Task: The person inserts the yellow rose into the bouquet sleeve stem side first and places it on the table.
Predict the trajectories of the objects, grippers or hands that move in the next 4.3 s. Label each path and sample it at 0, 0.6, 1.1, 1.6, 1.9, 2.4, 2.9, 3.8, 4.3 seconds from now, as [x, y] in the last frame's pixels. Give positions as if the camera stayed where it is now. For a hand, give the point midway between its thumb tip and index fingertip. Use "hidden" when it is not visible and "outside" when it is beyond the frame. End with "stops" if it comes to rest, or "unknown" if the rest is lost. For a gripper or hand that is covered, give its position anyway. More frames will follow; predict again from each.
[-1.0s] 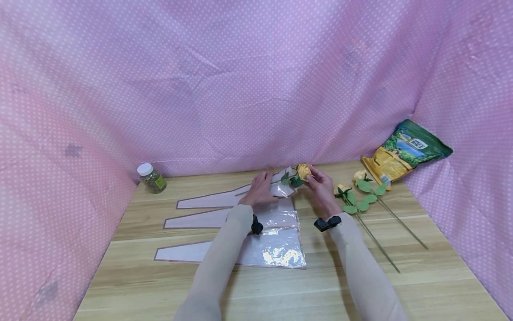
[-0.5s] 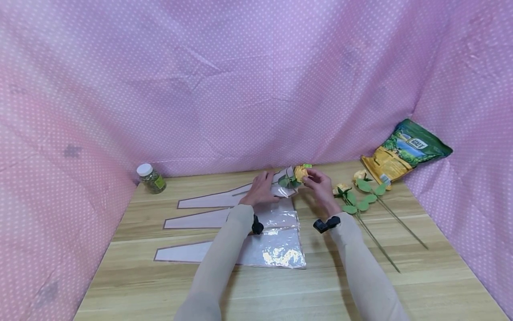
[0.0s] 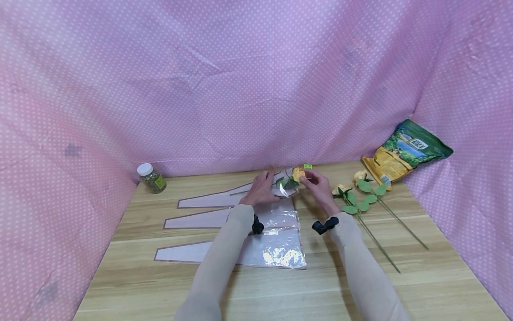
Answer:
yellow artificial rose: [287, 181] [283, 183] [283, 185] [282, 183] [281, 184] [281, 184] stops
right hand: [301, 175] [297, 179] [299, 181] [297, 180] [297, 181] [296, 180] [294, 180] [290, 183] [297, 180]

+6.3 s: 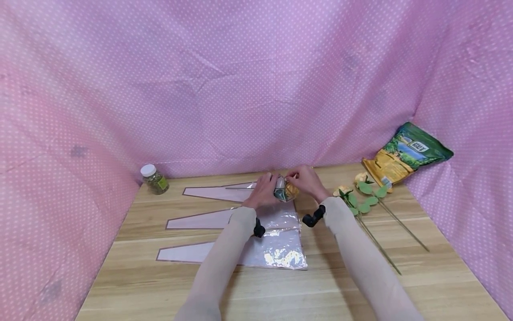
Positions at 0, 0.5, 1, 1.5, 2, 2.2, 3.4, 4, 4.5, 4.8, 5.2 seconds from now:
right hand: [286, 179] [290, 175] [295, 179] [293, 187] [291, 189] [292, 188] [296, 184] [292, 189] [294, 185] [291, 182] [291, 180]

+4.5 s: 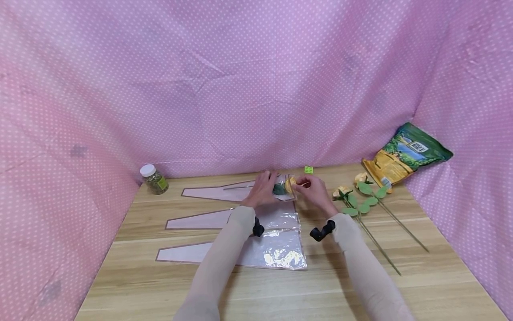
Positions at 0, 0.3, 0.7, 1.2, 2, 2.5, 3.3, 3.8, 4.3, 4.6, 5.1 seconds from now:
yellow artificial rose: [281, 187] [278, 186] [276, 186] [274, 185] [268, 185] stops
left hand: [279, 188] [278, 187] [276, 187] [274, 186] [266, 185] [263, 185] [258, 187] [248, 181] [242, 193] [241, 205] [248, 223]
right hand: [293, 185] [291, 182] [291, 180] [285, 181] [290, 184] [291, 183] [292, 182] [307, 174] [314, 182] [308, 196] [297, 217]

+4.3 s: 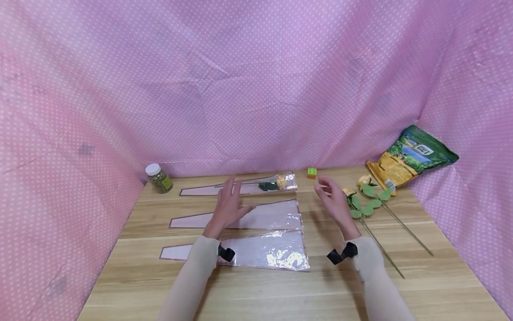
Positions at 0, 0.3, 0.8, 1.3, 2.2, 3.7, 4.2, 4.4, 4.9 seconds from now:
left hand: [246, 194] [245, 205] [252, 223] [259, 233] unknown
right hand: [317, 183] [312, 197] [300, 217] [292, 226] [281, 216] [282, 213] [288, 195] [291, 193] [295, 193]

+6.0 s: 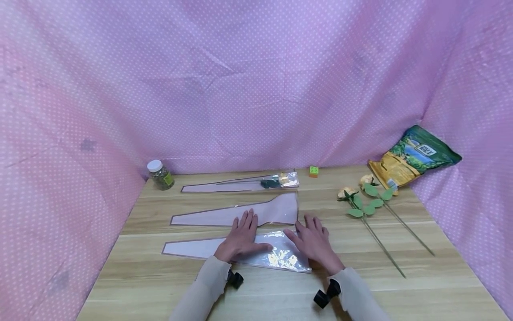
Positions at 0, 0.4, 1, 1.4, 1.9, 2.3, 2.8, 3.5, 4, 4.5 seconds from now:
right hand: [289, 229] [283, 225] [281, 223] [297, 215] [296, 216] [295, 212] [293, 202] [307, 197] stops

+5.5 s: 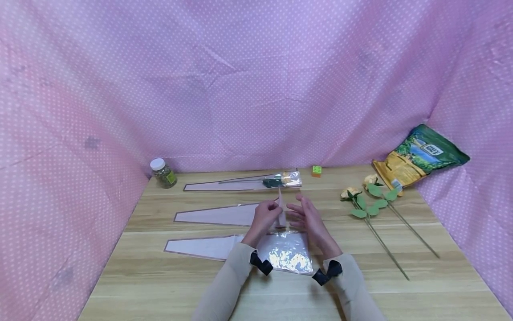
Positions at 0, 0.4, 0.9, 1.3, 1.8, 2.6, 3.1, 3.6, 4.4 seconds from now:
right hand: [299, 198] [297, 199] [292, 205] [285, 207] [286, 207] [288, 205] [296, 206] [298, 207] [301, 208]

